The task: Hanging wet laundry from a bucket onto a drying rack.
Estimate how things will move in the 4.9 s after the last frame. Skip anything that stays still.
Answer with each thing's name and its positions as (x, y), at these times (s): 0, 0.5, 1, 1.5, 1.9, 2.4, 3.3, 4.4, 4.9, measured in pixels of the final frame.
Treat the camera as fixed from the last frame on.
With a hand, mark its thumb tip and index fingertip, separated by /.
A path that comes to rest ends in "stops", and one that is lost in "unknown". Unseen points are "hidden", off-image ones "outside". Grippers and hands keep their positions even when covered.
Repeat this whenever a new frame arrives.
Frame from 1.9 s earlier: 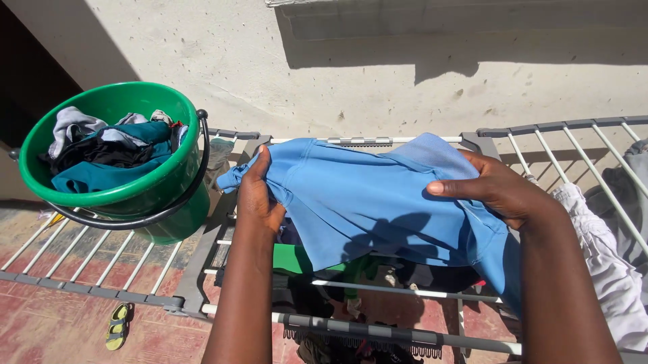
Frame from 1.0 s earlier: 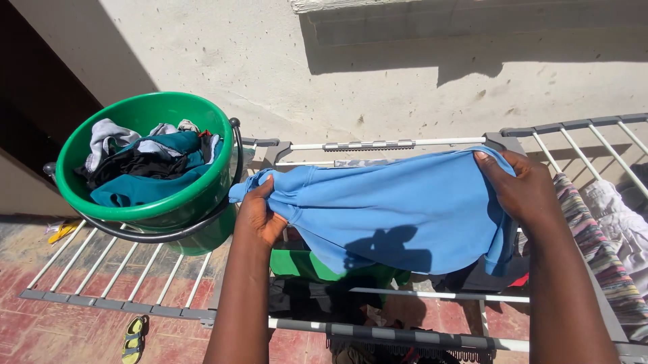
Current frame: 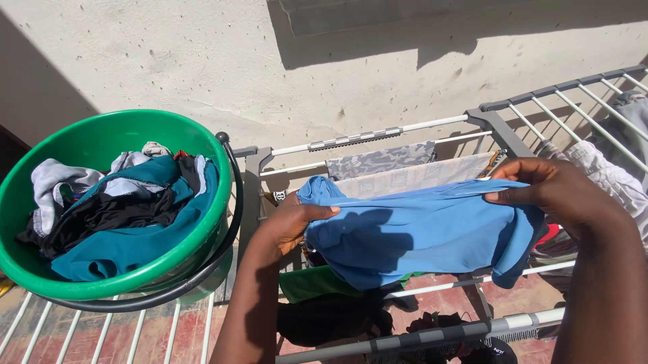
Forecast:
light blue shirt: (417, 231) (383, 158) (360, 39) (357, 123) (336, 98) (347, 112) (346, 145) (344, 145) (365, 140)
left hand: (337, 214)/(340, 201) (320, 124)/(305, 120) (301, 13)/outside (296, 96)/(295, 105) (282, 75)/(281, 82) (294, 112)/(290, 107) (296, 158)/(292, 152) (295, 149)/(294, 152) (310, 151)/(309, 154)
right hand: (496, 191)/(498, 175) (442, 83)/(450, 88) outside (399, 87)/(400, 108) (387, 68)/(389, 80) (393, 88)/(392, 83) (398, 129)/(394, 136) (394, 127)/(398, 135) (411, 127)/(416, 129)

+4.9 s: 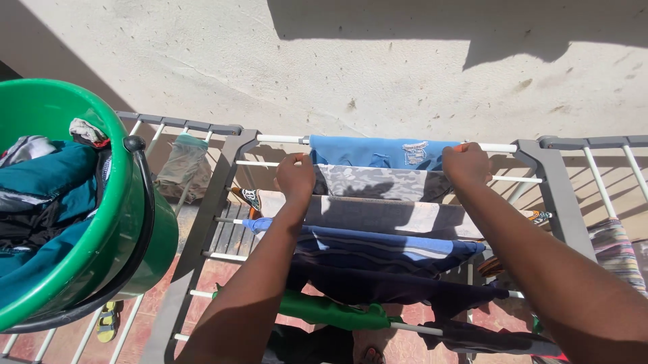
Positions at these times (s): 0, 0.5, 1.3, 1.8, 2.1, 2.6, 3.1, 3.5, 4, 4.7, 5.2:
light gray patterned garment: (25, 152) (25, 152) (25, 152) outside (1, 164) outside (164, 190) (73, 194) (64, 193) (178, 142) (309, 229)
left hand: (306, 156)/(306, 158) (281, 184)/(293, 181) outside outside outside outside outside outside outside outside outside
right hand: (447, 152)/(454, 156) (407, 214)/(405, 215) (62, 235)/(93, 223) outside outside unknown

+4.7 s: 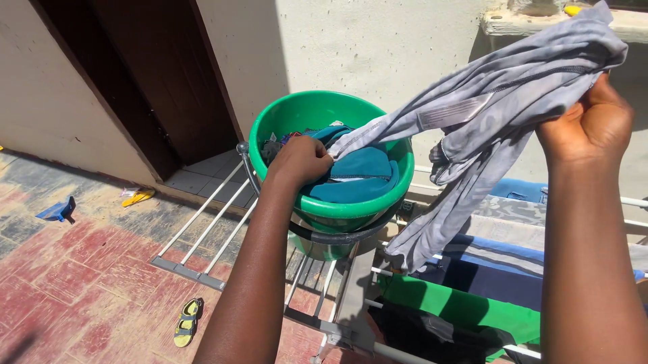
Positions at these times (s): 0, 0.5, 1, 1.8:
light gray patterned garment: (496, 116) outside outside outside
left hand: (327, 161)/(324, 158) (473, 135)/(461, 117) outside outside
right hand: (599, 65)/(576, 44) outside outside outside

